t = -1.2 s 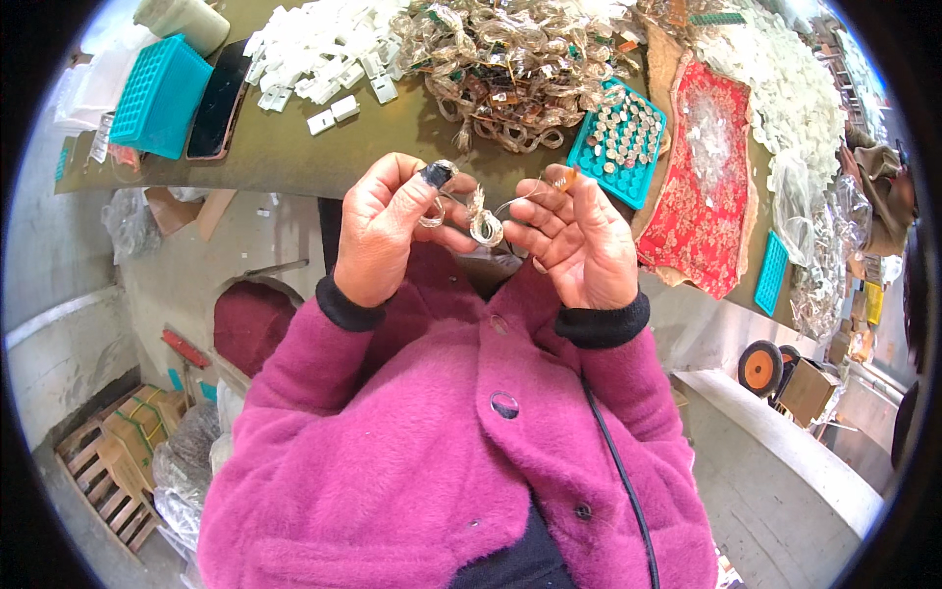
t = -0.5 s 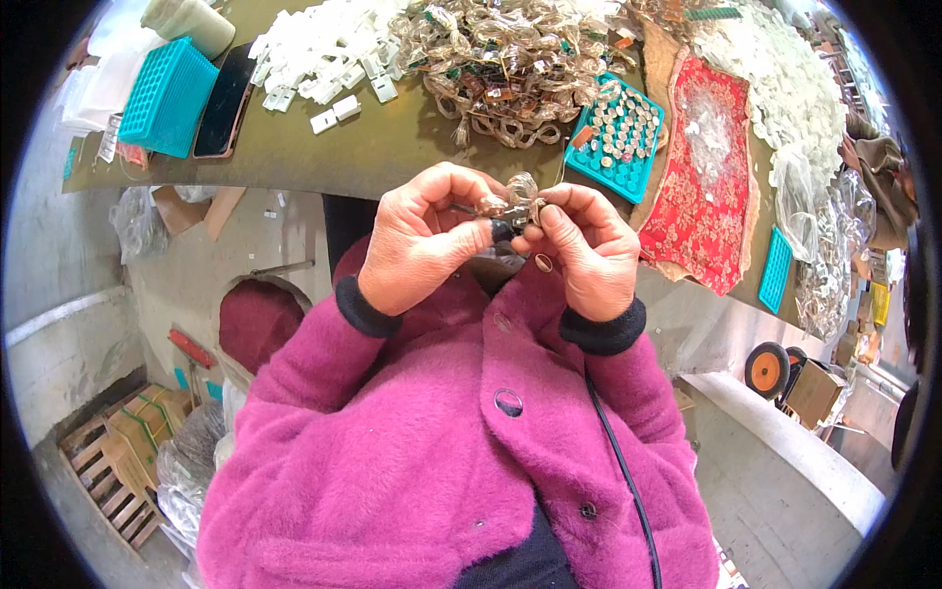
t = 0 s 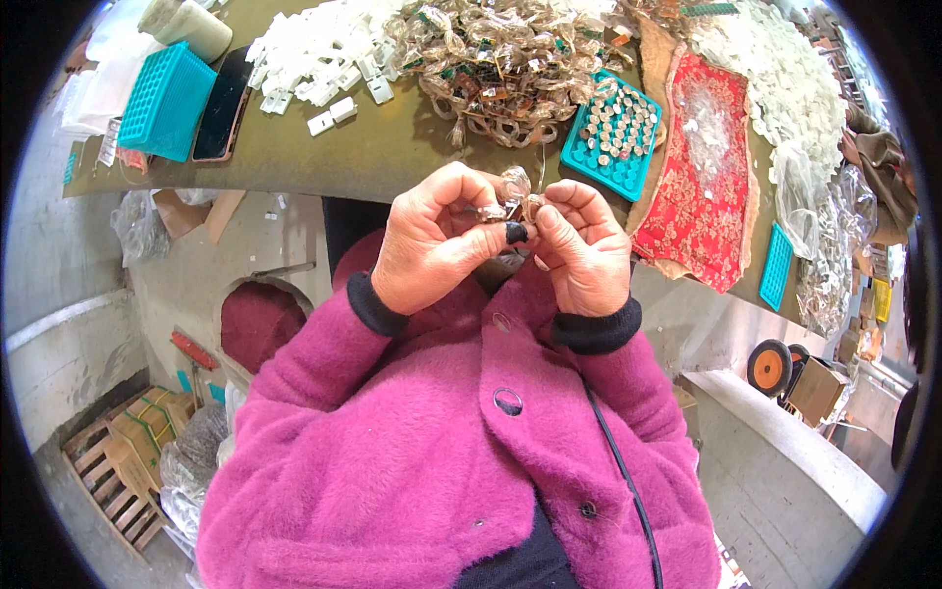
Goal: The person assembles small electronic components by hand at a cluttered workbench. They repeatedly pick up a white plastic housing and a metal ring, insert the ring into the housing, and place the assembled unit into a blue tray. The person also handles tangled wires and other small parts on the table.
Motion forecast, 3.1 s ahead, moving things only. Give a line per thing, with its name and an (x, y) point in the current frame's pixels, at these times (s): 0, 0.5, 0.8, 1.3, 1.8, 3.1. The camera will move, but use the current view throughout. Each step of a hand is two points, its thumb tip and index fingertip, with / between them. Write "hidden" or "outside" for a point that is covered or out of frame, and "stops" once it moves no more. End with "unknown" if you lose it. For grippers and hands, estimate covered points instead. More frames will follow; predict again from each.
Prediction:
left hand: (500, 226)/(488, 211) (496, 219)/(493, 180) (484, 207)/(486, 178) (479, 204)/(482, 182) (491, 211)/(490, 200) (492, 244)/(514, 202)
right hand: (546, 215)/(547, 189) (555, 215)/(540, 183) (559, 213)/(548, 181) (582, 217)/(554, 201) (599, 204)/(578, 190) (551, 218)/(545, 218)

